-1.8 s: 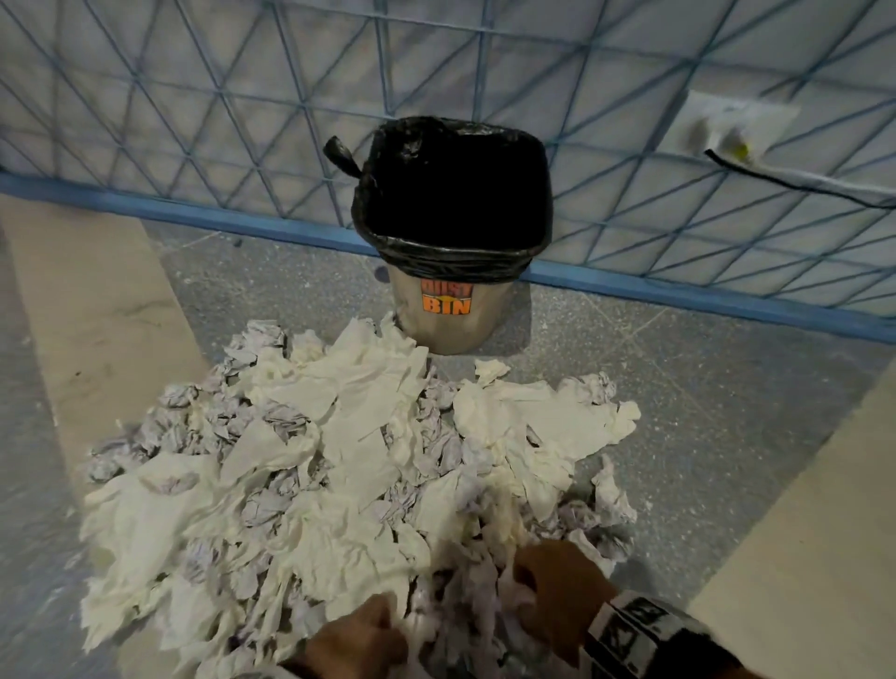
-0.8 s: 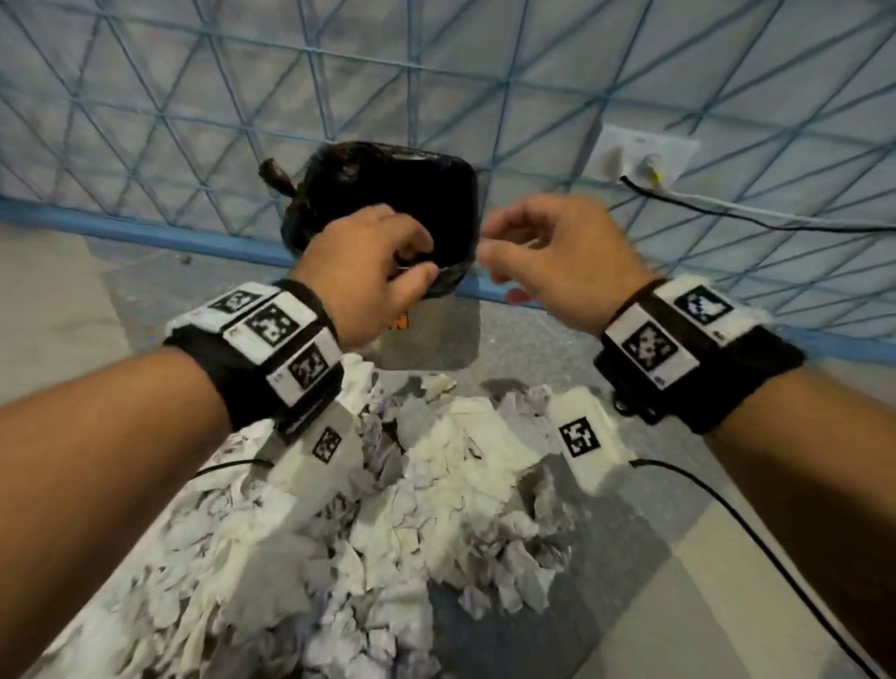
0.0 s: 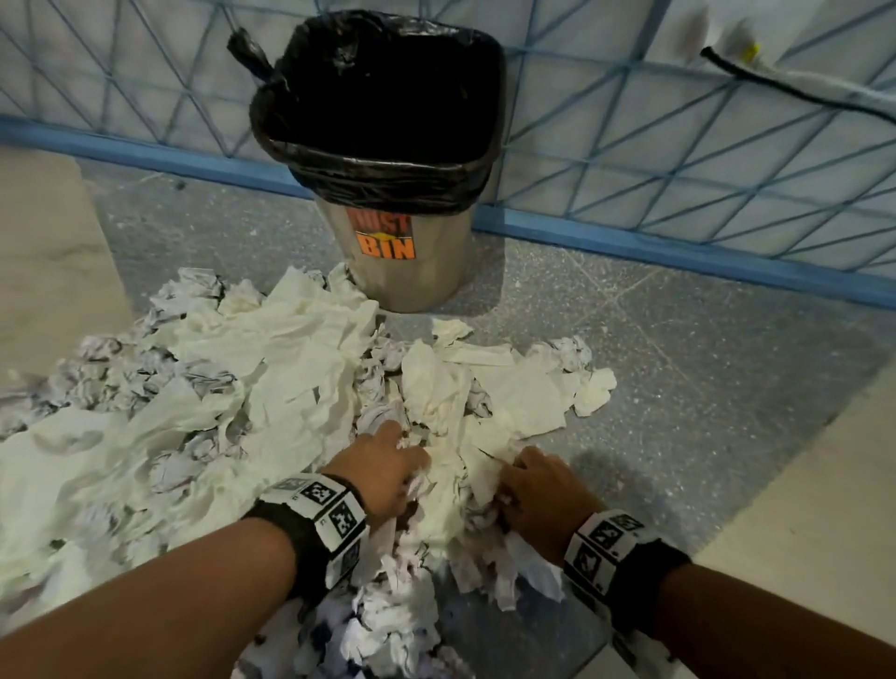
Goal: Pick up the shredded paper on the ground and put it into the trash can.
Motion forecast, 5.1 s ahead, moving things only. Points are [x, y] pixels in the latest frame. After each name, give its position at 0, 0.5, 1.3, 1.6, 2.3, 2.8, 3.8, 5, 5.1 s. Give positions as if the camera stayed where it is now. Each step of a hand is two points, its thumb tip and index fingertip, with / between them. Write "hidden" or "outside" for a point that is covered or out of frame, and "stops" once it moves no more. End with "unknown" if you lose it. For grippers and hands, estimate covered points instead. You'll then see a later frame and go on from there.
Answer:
bunch of crumpled paper with a long strip: [423, 483] [317, 132] hidden hidden hidden hidden hidden hidden hidden
small white paper scrap: [501, 490] [510, 142] hidden hidden hidden hidden hidden hidden hidden
large cream paper pieces: [437, 385] [437, 385] [437, 385] [465, 401] [355, 366] [352, 8] hidden hidden hidden
torn cream paper sheet: [529, 392] [529, 392] [529, 392] [519, 382] [524, 307] [439, 99] hidden hidden hidden
bunch of white and cream paper scraps: hidden hidden hidden hidden hidden hidden [440, 475] [364, 6] outside
small crumpled paper ball: hidden hidden hidden hidden hidden [467, 340] [455, 398] hidden hidden
left hand: [400, 492]/[427, 458] [328, 127]/[373, 46] [487, 308]/[473, 282] [472, 446]/[467, 395] [362, 310]/[391, 303] outside [433, 492]/[454, 424] outside [391, 21]/outside
right hand: [501, 486]/[502, 480] [502, 194]/[537, 195] [542, 327]/[546, 297] [512, 412]/[532, 364] [551, 335]/[561, 334] [405, 83]/[439, 59] [463, 427]/[460, 386] [416, 59]/outside [455, 27]/outside

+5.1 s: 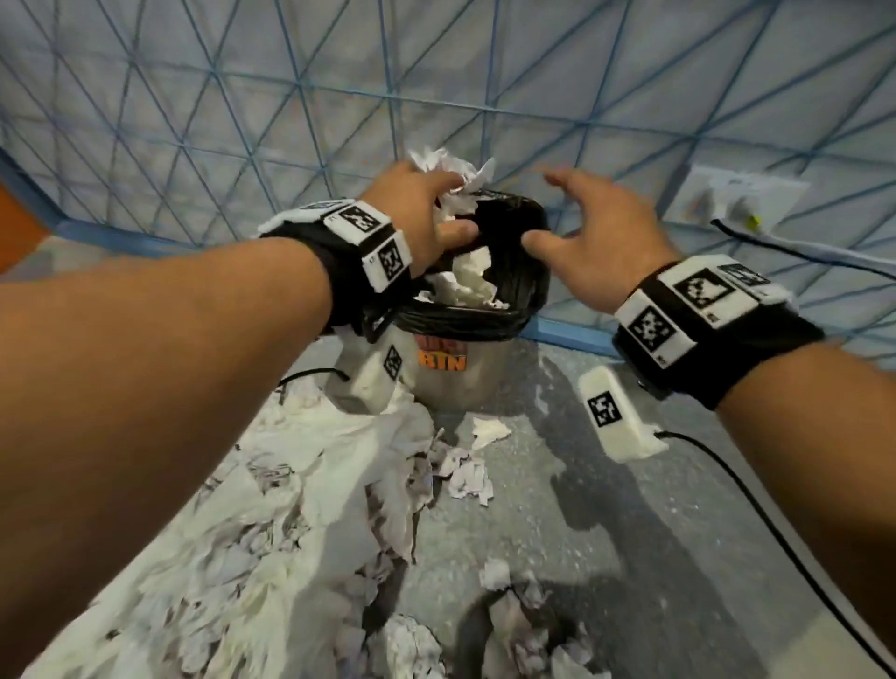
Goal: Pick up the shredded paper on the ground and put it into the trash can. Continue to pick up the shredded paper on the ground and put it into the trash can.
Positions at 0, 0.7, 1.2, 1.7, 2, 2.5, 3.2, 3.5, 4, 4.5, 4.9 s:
white crumpled paper wad: [412, 648] outside [439, 671] [294, 226] [392, 98] hidden hidden hidden hidden hidden hidden
bunch of torn white paper scraps: [518, 633] [504, 660] [511, 637] [472, 287] [498, 179] hidden hidden hidden hidden hidden hidden
cream paper sheet with scraps: hidden hidden hidden hidden hidden hidden [390, 508] [388, 524] [425, 237] [440, 280] [440, 280]
small crumpled paper wad: hidden hidden hidden hidden hidden hidden [455, 483] [467, 504] [496, 223] [503, 302] [503, 302]
small white paper scraps: hidden hidden hidden hidden hidden hidden hidden hidden [513, 525] [513, 525] [471, 528]
left hand: [473, 222]/[464, 178] outside/[466, 678] [429, 674]/[446, 652] [332, 266]/[347, 249] [416, 119]/[378, 123] [443, 292]/[426, 277] [387, 548]/[400, 525] [373, 534]/[394, 516] [437, 188]/[442, 178] [453, 345]/[439, 342] [404, 585]/[413, 531]
right hand: [524, 232]/[542, 179] outside/[492, 637] [514, 652]/[520, 641] [495, 341]/[532, 343] [500, 207]/[520, 207] [523, 267]/[517, 253] [478, 489]/[455, 483] [483, 510]/[459, 496] [495, 255]/[491, 224] [515, 431]/[502, 401] [467, 581]/[453, 555]

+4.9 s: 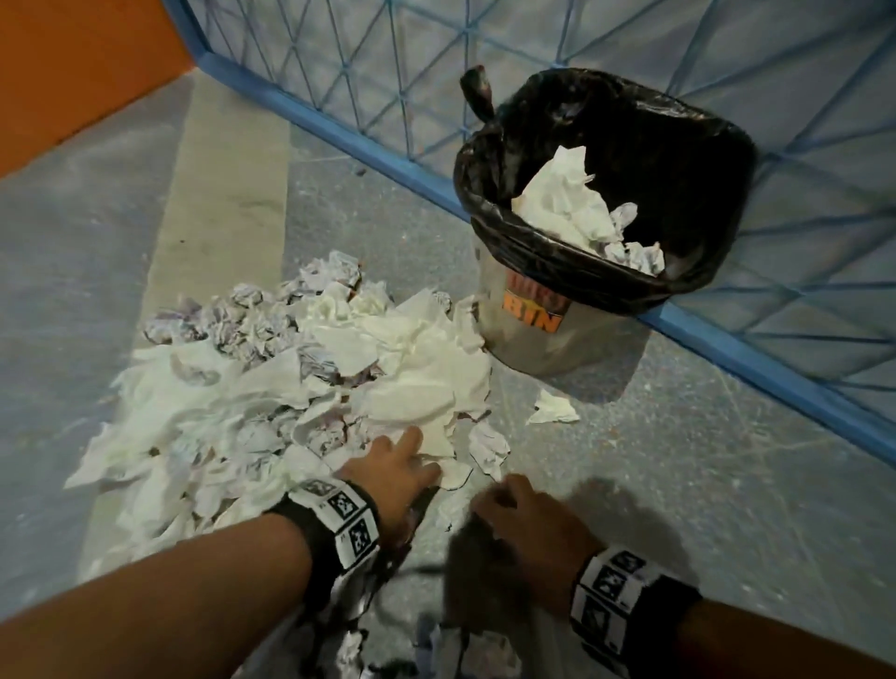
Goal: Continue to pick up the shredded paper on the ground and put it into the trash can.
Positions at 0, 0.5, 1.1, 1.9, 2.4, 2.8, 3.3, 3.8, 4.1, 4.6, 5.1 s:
white paper sheet with crumpled scraps: [420, 448] [405, 452] outside [557, 174] [557, 174] [557, 174] hidden hidden hidden hidden hidden
small white paper scraps: [497, 501] [448, 519] outside hidden hidden hidden hidden hidden hidden hidden hidden
white crumpled paper wad: hidden hidden hidden hidden [398, 441] [416, 284] hidden hidden hidden hidden hidden
cream and white paper scraps: hidden hidden [462, 469] [462, 469] [422, 484] [493, 399] [639, 196] hidden hidden hidden hidden
small cream paper scrap: [553, 409] [553, 409] [553, 409] [553, 409] [553, 409] [553, 409] [553, 409] [553, 409] [500, 433] [387, 536] [335, 539]
bunch of crumpled cream paper: hidden hidden hidden hidden hidden hidden hidden hidden [307, 497] [332, 516] [302, 490]
left hand: [409, 522]/[435, 473] [392, 477]/[411, 466] outside [417, 393]/[430, 350] [393, 458]/[406, 442] [437, 325]/[451, 296] [644, 73]/[627, 6] [340, 514]/[340, 435] [343, 596]/[347, 505] [307, 552]/[313, 515] [258, 534]/[261, 490]
right hand: [473, 549]/[468, 515] [444, 548]/[442, 525] [698, 73]/[707, 40] [489, 482]/[485, 412] [425, 485]/[431, 479] [491, 398]/[504, 405] [715, 71]/[706, 52] [540, 438]/[549, 382] [482, 458]/[499, 423] [373, 556]/[377, 524] [307, 560]/[334, 523]

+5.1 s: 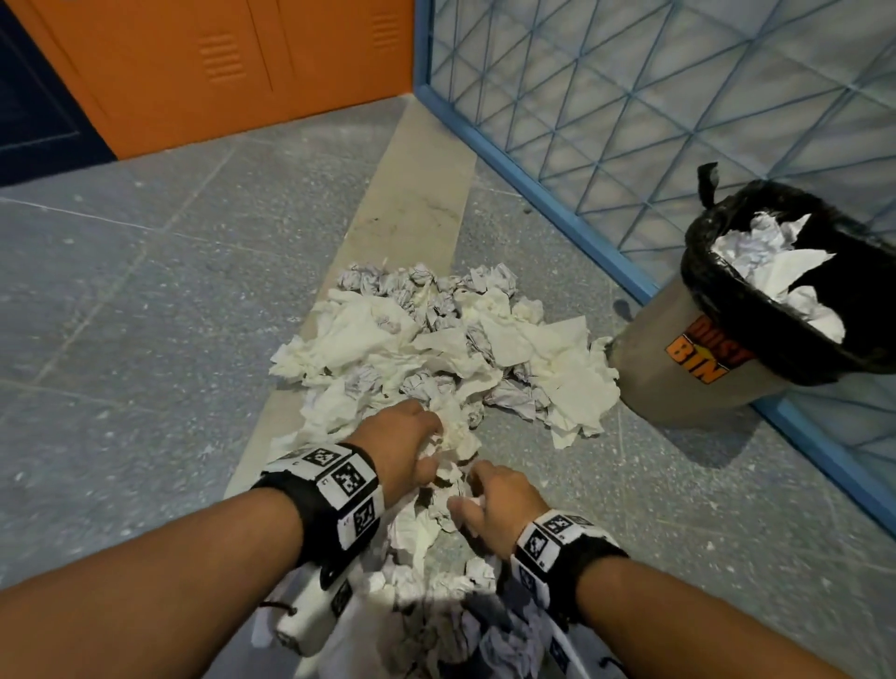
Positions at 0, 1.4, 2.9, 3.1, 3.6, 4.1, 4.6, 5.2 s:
bunch of crumpled cream paper: [437, 445] [785, 278] [785, 278] [785, 278] hidden hidden hidden hidden
small crumpled paper ball: hidden hidden [620, 372] [847, 205] [848, 225] hidden hidden hidden
small crumpled paper ball: hidden hidden [739, 397] outside hidden hidden hidden hidden
left hand: [441, 456]/[441, 425] [861, 252]/[841, 215] [646, 397]/[636, 357] [861, 235]/[860, 182] [847, 250]/[861, 185] [382, 492]/[414, 434] [408, 586]/[443, 517] [413, 566]/[428, 543]
right hand: [449, 499]/[467, 480] outside [712, 427]/[699, 358] [871, 272]/outside outside [500, 590]/[496, 494] [435, 637]/[481, 575] outside

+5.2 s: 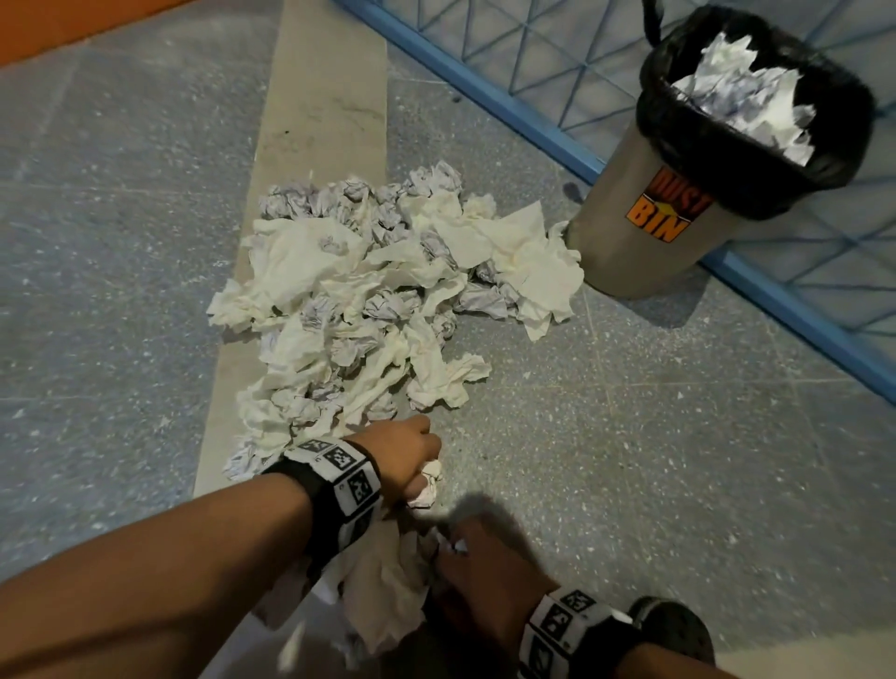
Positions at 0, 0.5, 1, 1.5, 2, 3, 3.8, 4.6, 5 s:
white crumpled paper wad: [424, 482] [631, 74] outside hidden hidden hidden hidden hidden hidden
small crumpled paper wad: [451, 549] [731, 149] [850, 85] hidden hidden hidden hidden hidden hidden
crumpled cream paper sheet: [381, 588] [381, 588] [381, 588] [381, 588] [381, 588] [409, 469] [795, 77] [771, 126] [771, 126]
small crumpled paper ball: hidden hidden hidden hidden [493, 551] [494, 470] [831, 115] hidden hidden
left hand: [420, 477]/[429, 454] [660, 84]/[638, 54] outside [560, 147]/[542, 130] [361, 578]/[387, 465] [423, 438]/[420, 419] [808, 37]/[772, 11] [682, 54]/[652, 33] [320, 403]/[319, 355]
right hand: [426, 601]/[448, 574] [705, 165]/[701, 149] [848, 84]/[828, 59] [657, 194]/[652, 173] [488, 637]/[514, 543] [482, 481]/[477, 457] [824, 120]/[819, 89] [726, 121]/[719, 103] [431, 394]/[421, 328]

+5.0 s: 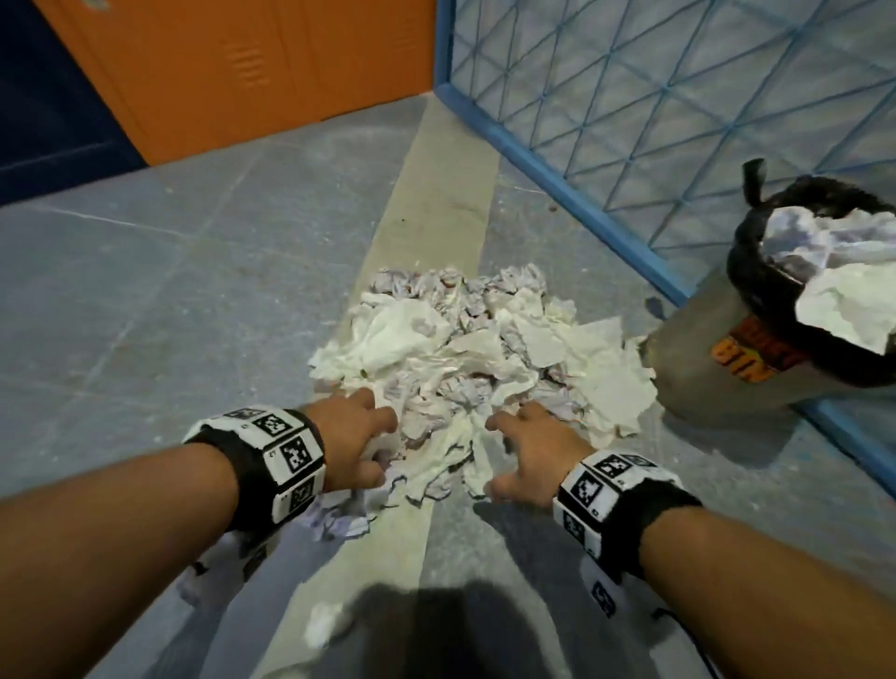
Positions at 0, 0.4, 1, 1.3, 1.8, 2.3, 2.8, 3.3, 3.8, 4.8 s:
large bunch of cream paper pieces: [445, 451] [424, 462] [444, 422] [588, 268] [884, 240] [813, 286] [822, 266] stops
large bunch of paper sheets and wads: hidden hidden hidden hidden hidden hidden hidden [453, 384] [445, 402] outside
left hand: [386, 475]/[392, 429] [355, 505]/[378, 473] [354, 451]/[370, 442] [506, 246]/[544, 230] [889, 235]/outside [801, 301]/[801, 290] [814, 172]/[806, 131] [405, 425]/[406, 366] [415, 427]/[422, 403] outside
right hand: [485, 490]/[487, 421] [477, 494]/[467, 469] [497, 452]/[492, 426] [674, 314]/[669, 286] outside [834, 342]/[838, 329] outside [500, 419]/[497, 362] [487, 421]/[467, 399] outside

